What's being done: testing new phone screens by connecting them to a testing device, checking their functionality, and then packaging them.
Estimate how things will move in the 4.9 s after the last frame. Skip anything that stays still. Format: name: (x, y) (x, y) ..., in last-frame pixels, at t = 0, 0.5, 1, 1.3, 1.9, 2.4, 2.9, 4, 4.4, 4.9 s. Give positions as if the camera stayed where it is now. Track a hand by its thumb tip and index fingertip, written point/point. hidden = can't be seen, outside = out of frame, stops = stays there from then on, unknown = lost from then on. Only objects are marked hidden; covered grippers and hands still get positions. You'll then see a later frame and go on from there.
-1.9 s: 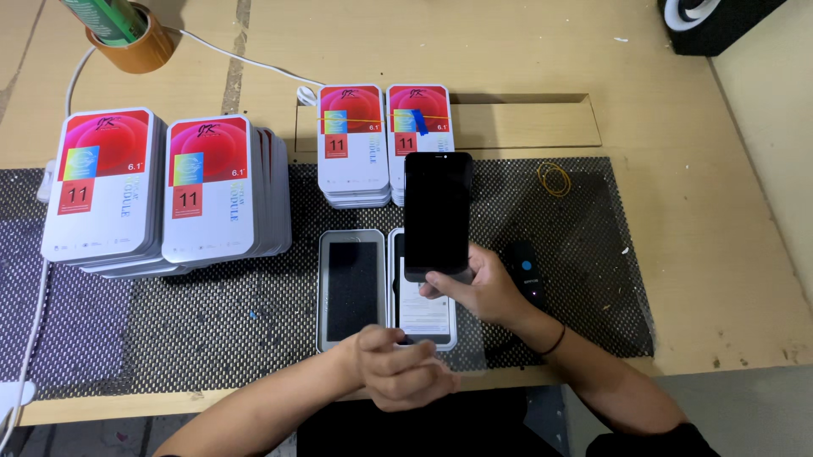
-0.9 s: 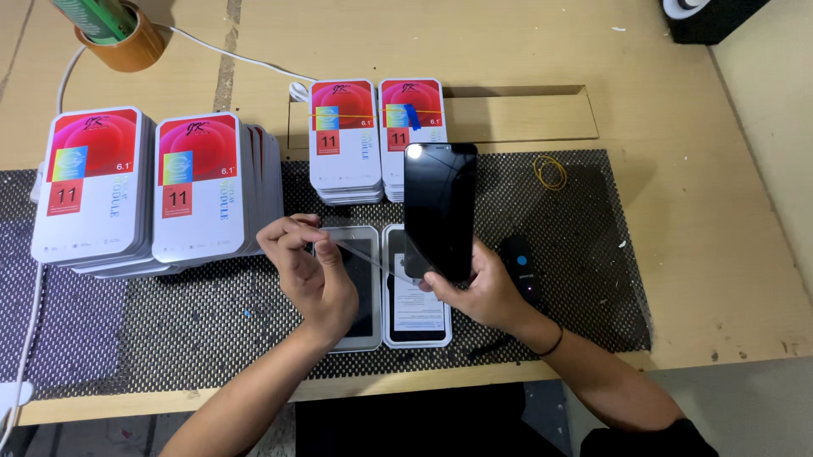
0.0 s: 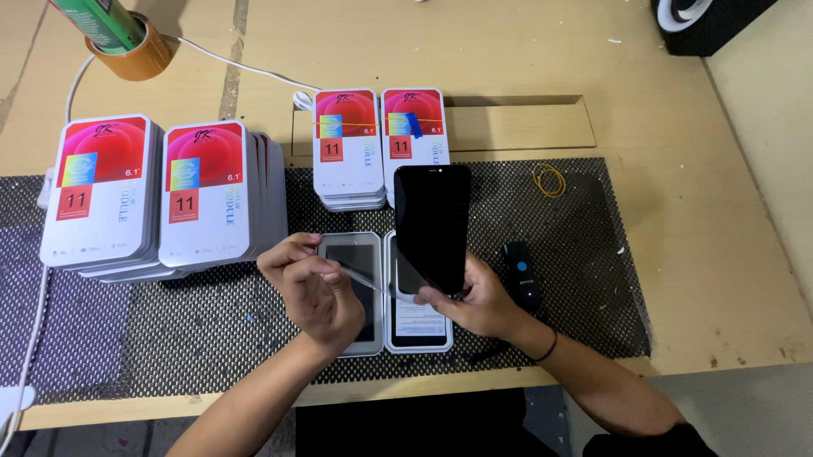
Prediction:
black phone screen panel: (431, 230) (428, 226) (424, 226) (427, 224) (420, 225) (428, 218) (426, 226) (424, 214) (421, 222) (423, 221)
clear protective film: (375, 282) (389, 281) (417, 303) (421, 299) (485, 333) (514, 325) (489, 339) (425, 265) (419, 251) (420, 222)
left hand: (329, 264)/(332, 266) (393, 314)/(388, 315) (434, 346)/(430, 344) (438, 346)/(435, 343) (516, 366)/(526, 349) (549, 373)/(553, 348) (530, 402)/(529, 371) (445, 279)/(439, 271) (414, 267)/(412, 275) (412, 280)/(420, 277)
right hand: (422, 299)/(425, 275) (428, 290)/(425, 258) (427, 281)/(420, 263) (435, 280)/(415, 261) (429, 280)/(416, 263) (433, 281)/(418, 261) (431, 284)/(416, 257) (434, 281)/(427, 259) (435, 280)/(421, 265) (436, 275)/(426, 259)

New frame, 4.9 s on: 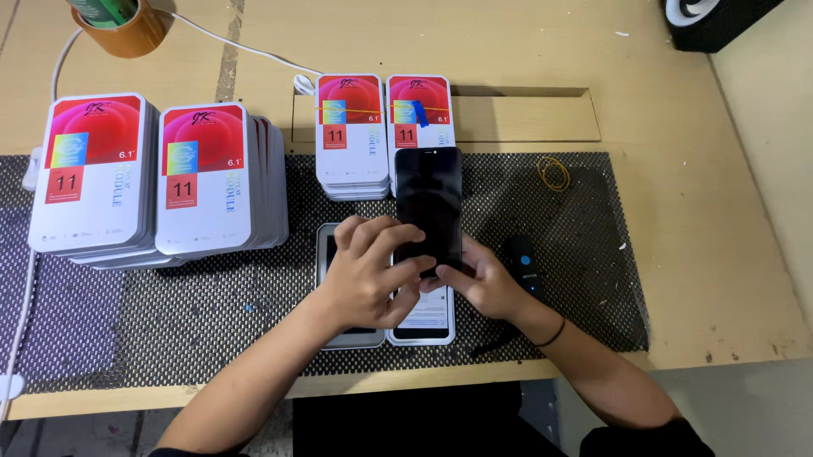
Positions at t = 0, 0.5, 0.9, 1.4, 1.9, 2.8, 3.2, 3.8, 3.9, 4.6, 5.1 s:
black phone screen panel: (428, 212) (427, 215) (411, 234) (414, 232) (442, 205) (418, 206) (434, 222) (451, 213) (452, 212) (465, 222) (469, 223)
left hand: (419, 272)/(427, 269) (398, 261)/(422, 245) (375, 244)/(404, 204) (386, 235)/(400, 175) (419, 244)/(407, 194) (420, 238)/(422, 211) (435, 254)/(423, 225) (408, 239)/(400, 201) (409, 241)/(402, 205) (420, 256)/(423, 221) (414, 254)/(417, 221)
right hand: (440, 267)/(430, 251) (438, 273)/(423, 249) (426, 291)/(413, 271) (428, 288)/(416, 269) (445, 265)/(434, 244) (451, 266)/(471, 208) (444, 255)/(443, 227) (463, 240)/(458, 217) (464, 241)/(459, 217) (450, 253)/(464, 217) (456, 249)/(473, 214)

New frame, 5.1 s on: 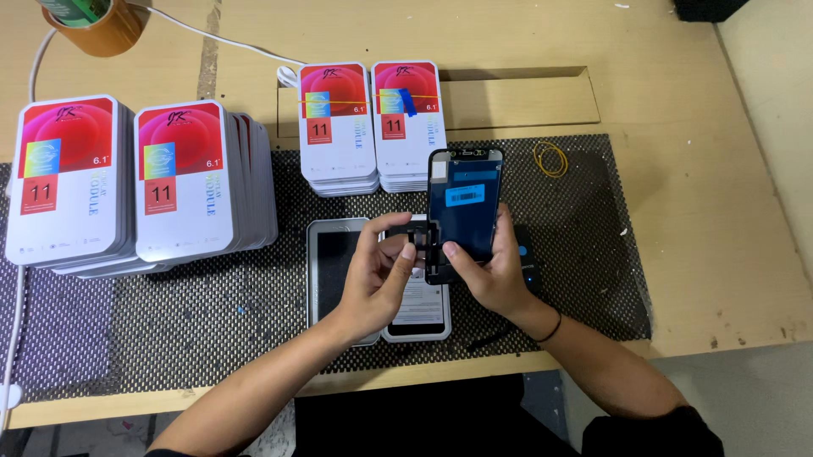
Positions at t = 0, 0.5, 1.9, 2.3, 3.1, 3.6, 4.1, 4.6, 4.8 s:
left hand: (406, 251)/(408, 216) (410, 256)/(407, 224) (420, 260)/(408, 224) (419, 258)/(407, 223) (423, 258)/(405, 226) (412, 252)/(404, 226) (412, 249)/(408, 227) (433, 262)/(412, 230) (432, 261)/(409, 229)
right hand: (450, 244)/(466, 206) (447, 244)/(466, 208) (431, 250)/(462, 212) (433, 246)/(462, 212) (431, 249)/(456, 211) (433, 248)/(458, 210) (439, 246)/(462, 204) (444, 251)/(464, 207) (446, 253)/(462, 212)

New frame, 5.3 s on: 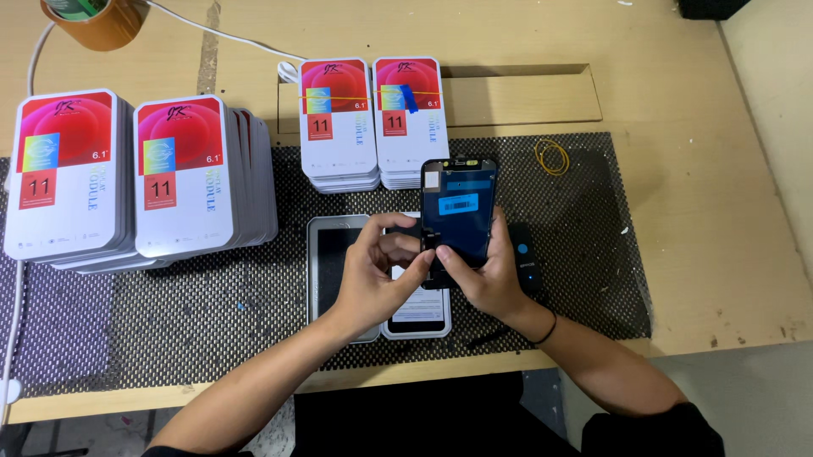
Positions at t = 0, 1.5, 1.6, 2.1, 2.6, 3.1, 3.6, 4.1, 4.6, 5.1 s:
black phone screen panel: (457, 222) (420, 206) (418, 204) (417, 197) (411, 196) (411, 197) (412, 196) (411, 195) (413, 200) (433, 244)
black handheld barcode scanner: (526, 259) (526, 259) (523, 256) (512, 268) (495, 308) (491, 312) (487, 296) (505, 249) (490, 263) (490, 263)
left hand: (431, 256)/(414, 224) (395, 231)/(398, 226) (394, 229)/(397, 224) (398, 222)/(392, 220) (392, 218)/(392, 221) (393, 219)/(393, 222) (393, 219)/(389, 222) (389, 220)/(391, 216) (394, 224)/(398, 217) (357, 197)/(382, 218)
right hand: (445, 249)/(464, 207) (492, 262)/(509, 223) (499, 269)/(523, 241) (503, 275)/(514, 255) (485, 310)/(505, 285) (485, 312)/(500, 290) (487, 290)/(498, 267) (502, 260)/(520, 240) (434, 206)/(430, 193) (458, 239)/(452, 236)

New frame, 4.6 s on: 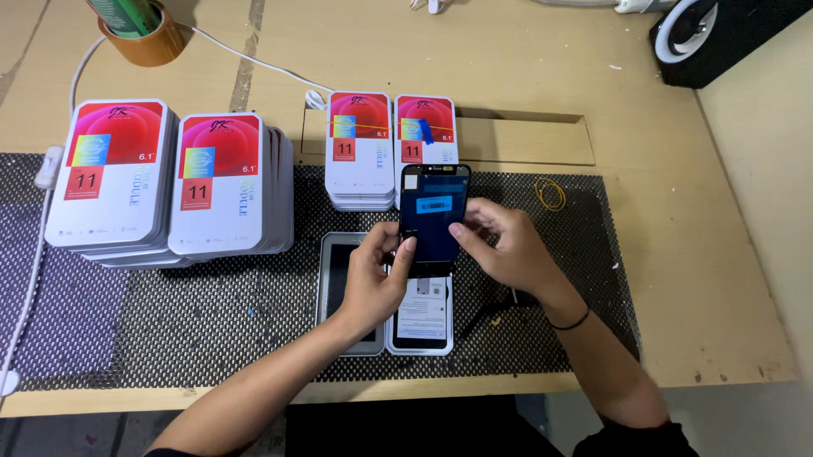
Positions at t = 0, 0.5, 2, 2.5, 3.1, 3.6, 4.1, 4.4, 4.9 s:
black phone screen panel: (432, 220) (443, 263) hidden hidden hidden hidden hidden hidden hidden
red and white tin lid: (351, 292) (354, 295) (411, 290) (422, 293) (420, 293) (419, 293) (356, 228) (248, 185) (217, 181)
left hand: (412, 240)/(416, 235) (382, 213)/(400, 235) (407, 240)/(400, 242) (407, 364)/(410, 243) (408, 365)/(411, 249) (416, 341)/(400, 231) (361, 268)/(317, 191) (270, 275)/(232, 230) (229, 256)/(206, 219)
right hand: (451, 226)/(447, 214) (467, 260)/(461, 258) (433, 269)/(433, 252) (443, 283)/(453, 232) (447, 283)/(453, 242) (443, 292)/(445, 233) (394, 219)/(398, 157) (273, 169)/(291, 115) (242, 167)/(266, 141)

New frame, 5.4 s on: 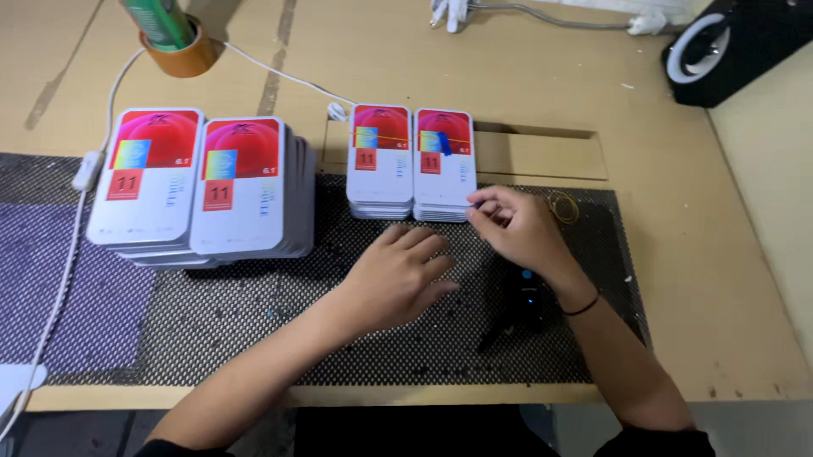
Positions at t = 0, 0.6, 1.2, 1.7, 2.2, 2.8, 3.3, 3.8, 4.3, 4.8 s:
black handheld barcode scanner: (528, 284) (528, 284) (573, 249) (571, 251) (571, 251) (571, 251) (571, 251) (571, 251) (571, 251) hidden
rubber-banded tin stack with blue tape: (445, 161) (445, 161) (445, 161) (445, 161) (445, 161) (444, 163) (444, 162) (447, 161) (449, 163) (472, 173)
left hand: (455, 288)/(447, 267) (459, 293)/(452, 291) (460, 291)/(449, 291) (460, 291)/(450, 291) (456, 292)/(451, 290) (455, 292)/(451, 290) (433, 246)/(409, 228) (449, 256)/(423, 222) (450, 258)/(427, 229) (449, 259)/(446, 232)
right hand: (470, 213)/(470, 201) (479, 261)/(482, 250) (545, 243)/(563, 235) (532, 224)/(561, 207) (461, 168)/(470, 178) (441, 172)/(452, 160) (445, 179)/(463, 167) (452, 181)/(463, 171) (457, 184)/(472, 168) (488, 175)/(495, 159)

